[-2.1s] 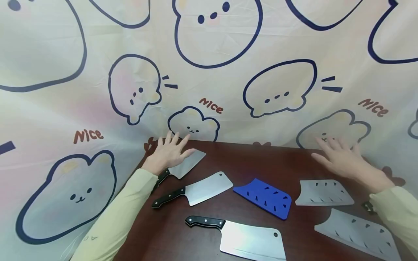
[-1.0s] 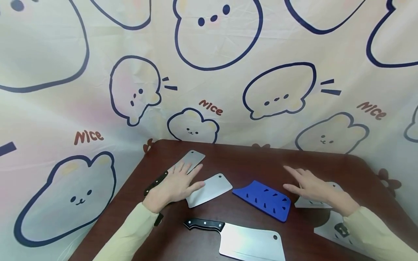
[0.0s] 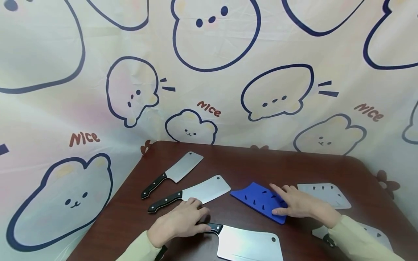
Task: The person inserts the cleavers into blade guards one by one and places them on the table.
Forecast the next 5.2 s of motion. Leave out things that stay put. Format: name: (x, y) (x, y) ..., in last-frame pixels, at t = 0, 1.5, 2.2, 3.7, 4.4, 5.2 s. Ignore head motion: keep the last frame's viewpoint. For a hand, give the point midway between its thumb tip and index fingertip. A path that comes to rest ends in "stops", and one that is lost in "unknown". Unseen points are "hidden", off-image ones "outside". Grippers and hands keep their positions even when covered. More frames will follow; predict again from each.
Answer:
large cleaver with black handle: (238, 241) (237, 234) (232, 188) (225, 153) (223, 146) (235, 148)
blue blade guard: (261, 201) (259, 198) (274, 192) (295, 160) (309, 154) (315, 152)
left hand: (205, 221) (196, 226) (195, 195) (185, 166) (181, 163) (192, 163)
right hand: (267, 199) (265, 199) (268, 187) (309, 140) (336, 135) (345, 133)

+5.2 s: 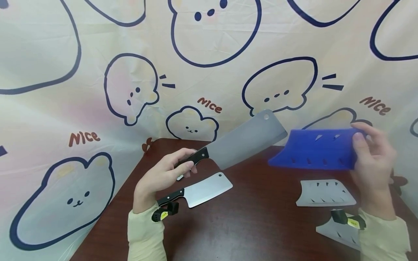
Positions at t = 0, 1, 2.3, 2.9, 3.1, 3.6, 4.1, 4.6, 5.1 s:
large cleaver with black handle: (235, 146) (238, 148) (238, 146) (251, 154) (246, 158) (247, 172) (244, 182) (243, 189) (244, 189)
blue blade guard: (319, 149) (320, 151) (319, 150) (336, 156) (330, 158) (335, 157) (329, 164) (316, 174) (322, 173)
left hand: (192, 162) (195, 163) (197, 162) (209, 169) (205, 171) (208, 177) (204, 187) (204, 187) (201, 183)
right hand: (350, 129) (352, 129) (352, 130) (370, 130) (365, 131) (368, 129) (360, 133) (338, 139) (349, 138)

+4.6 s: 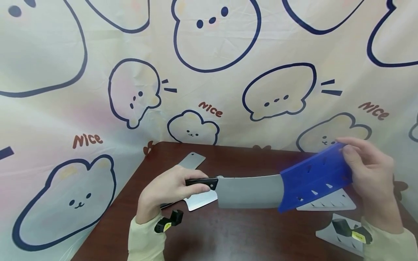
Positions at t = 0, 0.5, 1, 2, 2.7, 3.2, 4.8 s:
large cleaver with black handle: (243, 191) (243, 191) (238, 182) (255, 184) (258, 182) (257, 177) (254, 171)
blue blade guard: (315, 177) (321, 176) (314, 168) (275, 180) (278, 179) (276, 174) (260, 167)
left hand: (204, 189) (202, 185) (198, 179) (214, 182) (219, 183) (220, 177) (235, 177)
right hand: (337, 142) (347, 142) (345, 136) (305, 151) (307, 150) (289, 156) (316, 172)

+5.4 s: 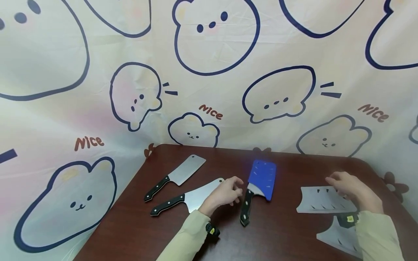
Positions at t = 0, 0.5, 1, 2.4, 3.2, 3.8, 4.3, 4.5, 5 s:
medium cleaver with black handle: (199, 196) (199, 196) (199, 196) (199, 196) (200, 195) (211, 188) (215, 180) (216, 178) (225, 164)
translucent white blade guard: (325, 200) (325, 200) (325, 200) (323, 201) (320, 190) (318, 182) (319, 176) (323, 173) (329, 172)
left hand: (239, 188) (238, 188) (209, 188) (175, 198) (172, 206) (178, 194) (186, 179) (189, 174) (194, 163)
right hand: (323, 178) (327, 179) (329, 184) (327, 195) unknown

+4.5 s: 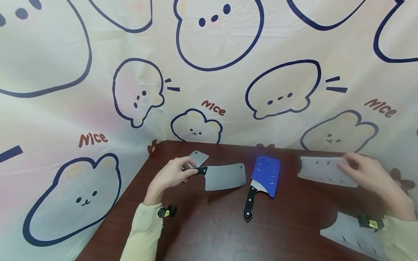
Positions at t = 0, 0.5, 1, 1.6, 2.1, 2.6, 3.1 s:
medium cleaver with black handle: (218, 177) (230, 166) (236, 156) (238, 150) (237, 144) (236, 143) (240, 145)
translucent white blade guard: (327, 170) (334, 169) (331, 161) (325, 164) (325, 158) (327, 156) hidden
left hand: (192, 171) (196, 159) (195, 154) (191, 151) (188, 146) stops
right hand: (332, 164) (336, 156) (349, 147) (349, 144) (353, 140) (356, 138) unknown

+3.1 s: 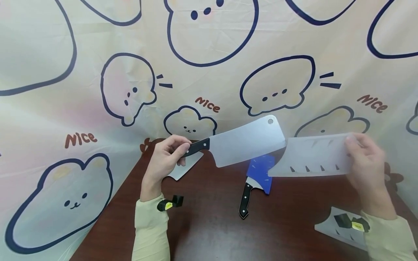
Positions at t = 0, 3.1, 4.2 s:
medium cleaver with black handle: (235, 144) (254, 189) (255, 178)
translucent white blade guard: hidden (325, 176) (314, 169)
left hand: (185, 146) (212, 179) (211, 169)

